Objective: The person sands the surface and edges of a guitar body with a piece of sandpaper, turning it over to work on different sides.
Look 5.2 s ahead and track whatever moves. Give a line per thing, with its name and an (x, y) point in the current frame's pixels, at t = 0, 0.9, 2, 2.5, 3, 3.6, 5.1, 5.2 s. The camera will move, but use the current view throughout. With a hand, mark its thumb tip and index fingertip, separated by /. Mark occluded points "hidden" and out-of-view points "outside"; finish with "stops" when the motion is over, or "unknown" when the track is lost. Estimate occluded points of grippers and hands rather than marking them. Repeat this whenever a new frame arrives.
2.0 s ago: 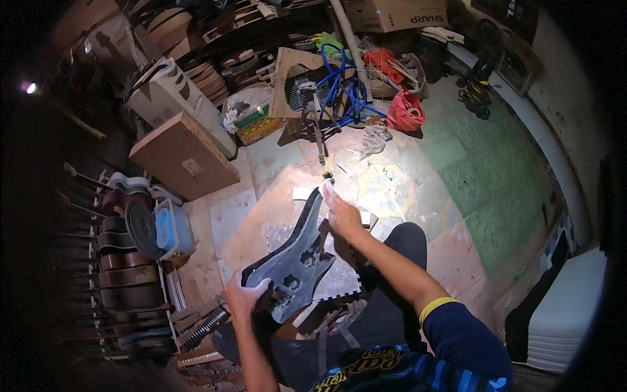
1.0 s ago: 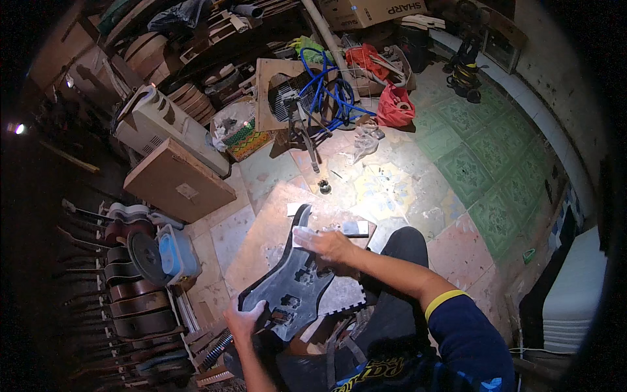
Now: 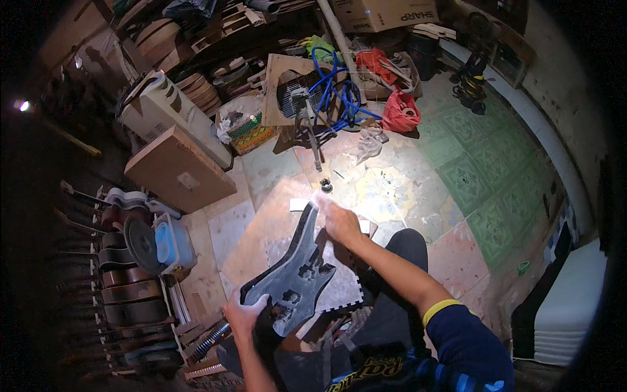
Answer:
dark grey electric guitar body: (291, 279) (289, 286) (292, 291) (290, 291) (293, 292) stops
piece of white sandpaper: (320, 202) (281, 281) (293, 275) (290, 281) (296, 279) (312, 256) (318, 246) (315, 251)
left hand: (265, 297)/(246, 285) (276, 300)/(257, 289) (278, 303)/(260, 292) (280, 305)/(258, 293) (284, 309)/(262, 296) (284, 319)/(258, 304) stops
right hand: (328, 222)/(311, 205) (298, 291)/(280, 277) (304, 292)/(285, 277) (301, 297)/(283, 284) (311, 294)/(289, 280) (325, 277)/(304, 259) (331, 266)/(312, 251) (324, 272)/(308, 254)

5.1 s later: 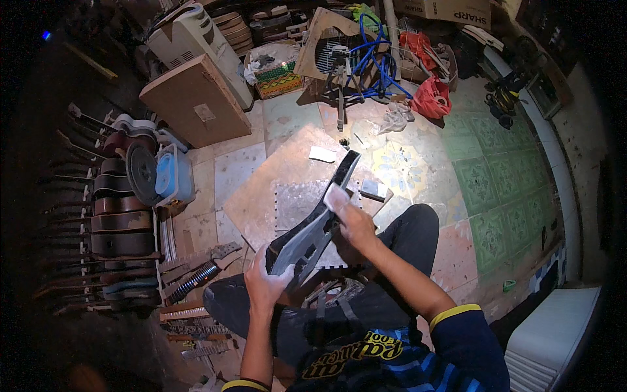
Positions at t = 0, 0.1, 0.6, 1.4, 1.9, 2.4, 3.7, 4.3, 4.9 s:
piece of white sandpaper: (336, 197) (335, 200) (293, 238) (320, 215) (310, 240) (299, 265) (303, 255) (302, 247) (294, 257)
left hand: (290, 266)/(267, 244) (291, 265)/(268, 243) (289, 273)/(264, 260) (313, 250)/(288, 231) (313, 253)/(289, 237) (309, 259)/(281, 242) (304, 262)/(277, 246) (303, 269)/(273, 255) (297, 269)/(267, 258)
right hand: (344, 221)/(330, 200) (338, 225)/(327, 201) (307, 263)/(287, 243) (331, 234)/(310, 212) (331, 254)/(301, 242) (322, 272)/(295, 263) (318, 275)/(291, 263) (319, 268)/(291, 255) (307, 278)/(282, 264)

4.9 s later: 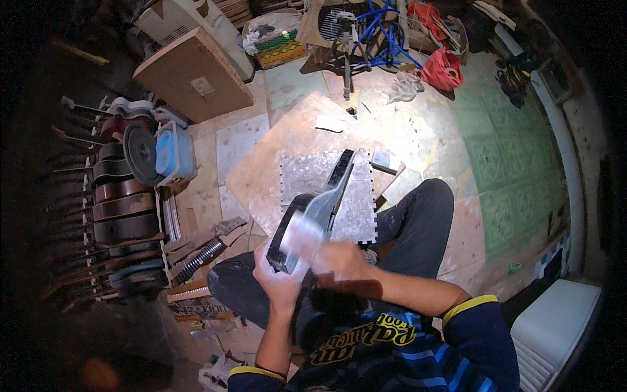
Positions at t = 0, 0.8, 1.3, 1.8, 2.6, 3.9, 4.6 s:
dark grey electric guitar body: (310, 218) (309, 223) (301, 216) (278, 203) (279, 197) (298, 197) (318, 199)
piece of white sandpaper: (303, 237) (364, 157) (374, 190) (357, 197) (354, 204) (344, 175) (379, 202)
left hand: (307, 250)/(273, 238) (292, 258)/(261, 244) (287, 239)/(263, 227) (248, 192)/(241, 186) (224, 174)/(240, 173) (275, 182)/(257, 181) (317, 218)/(293, 195)
right hand: (317, 259)/(290, 246) (367, 168)/(358, 150) (379, 198)/(371, 183) (359, 203)/(352, 191) (359, 206)/(354, 196) (340, 187)/(342, 170) (384, 218)/(374, 195)

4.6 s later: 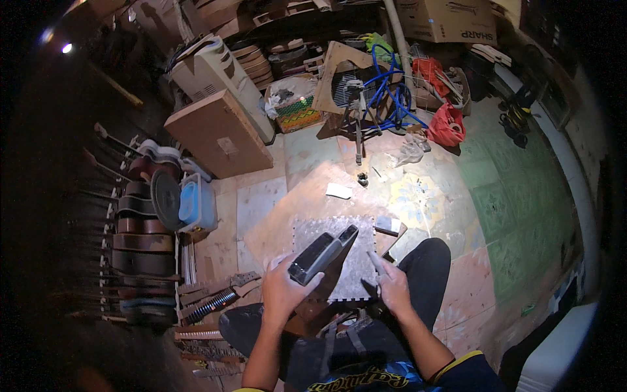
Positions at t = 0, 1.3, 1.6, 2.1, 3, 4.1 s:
dark grey electric guitar body: (319, 259) (313, 271) (313, 274) (314, 276) (314, 275) (322, 269)
piece of white sandpaper: (376, 262) (339, 276) (346, 261) (345, 260) (344, 280) (337, 287)
left hand: (318, 275)/(298, 254) (337, 289)/(324, 260) (344, 293)/(328, 262) (343, 291)/(328, 260) (341, 294)/(330, 262) (335, 291)/(323, 260)
right hand: (380, 275)/(372, 255) (354, 290)/(330, 273) (360, 284)/(337, 266) (357, 285)/(337, 269) (358, 289)/(334, 269) (349, 300)/(327, 281)

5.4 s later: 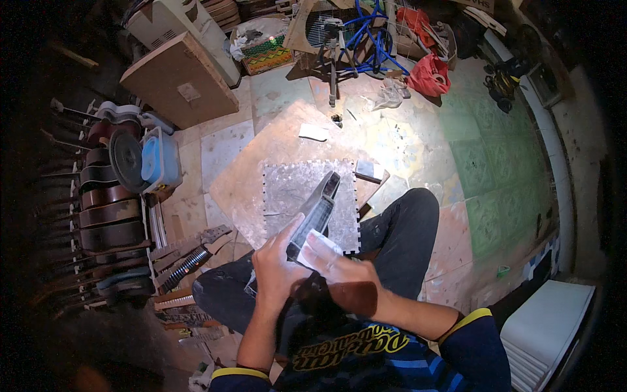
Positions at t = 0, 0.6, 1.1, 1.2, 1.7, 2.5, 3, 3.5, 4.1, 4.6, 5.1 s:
piece of white sandpaper: (318, 251) (370, 214) (372, 223) (383, 219) (351, 220) (335, 252) (334, 256) (338, 255) (349, 228) stops
left hand: (316, 250)/(299, 218) (313, 243)/(293, 214) (316, 243)/(295, 214) (316, 244)/(295, 215) (330, 253)/(311, 220) (327, 257)/(311, 225) (328, 258)/(314, 226) (330, 259)/(318, 228) (330, 261)/(315, 227) stops
right hand: (335, 255)/(313, 239) (384, 234)/(372, 203) (388, 227)/(383, 213) (392, 222)/(384, 207) (356, 237)/(350, 221) (347, 263)/(332, 247) (348, 267)/(329, 253) (353, 269)/(336, 252) (356, 257)/(341, 241) (354, 258)/(338, 241) (354, 254)/(337, 237)

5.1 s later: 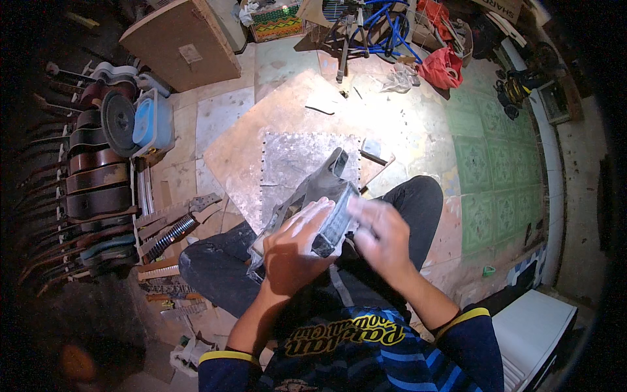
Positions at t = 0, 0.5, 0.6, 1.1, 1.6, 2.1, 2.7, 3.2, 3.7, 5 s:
piece of white sandpaper: (355, 207) (349, 213) (350, 206) (351, 198) (352, 198) (355, 198) (349, 210) (351, 201) (337, 220) (328, 225)
left hand: (333, 247)/(326, 204) (334, 249)/(329, 205) (335, 248)/(328, 205) (336, 249)/(330, 204) (337, 249)/(330, 205) (337, 249)/(331, 205) (338, 248)/(331, 204) (335, 247)/(330, 204) (332, 246)/(326, 201) (321, 238)/(316, 190)
right hand: (360, 237)/(346, 216) (353, 235)/(341, 219) (353, 231)/(341, 216) (357, 229)/(344, 209) (357, 234)/(341, 216) (358, 232)/(344, 216) (358, 237)/(341, 216) (352, 229)/(346, 215) (345, 245)/(330, 225) (341, 244)/(318, 227)

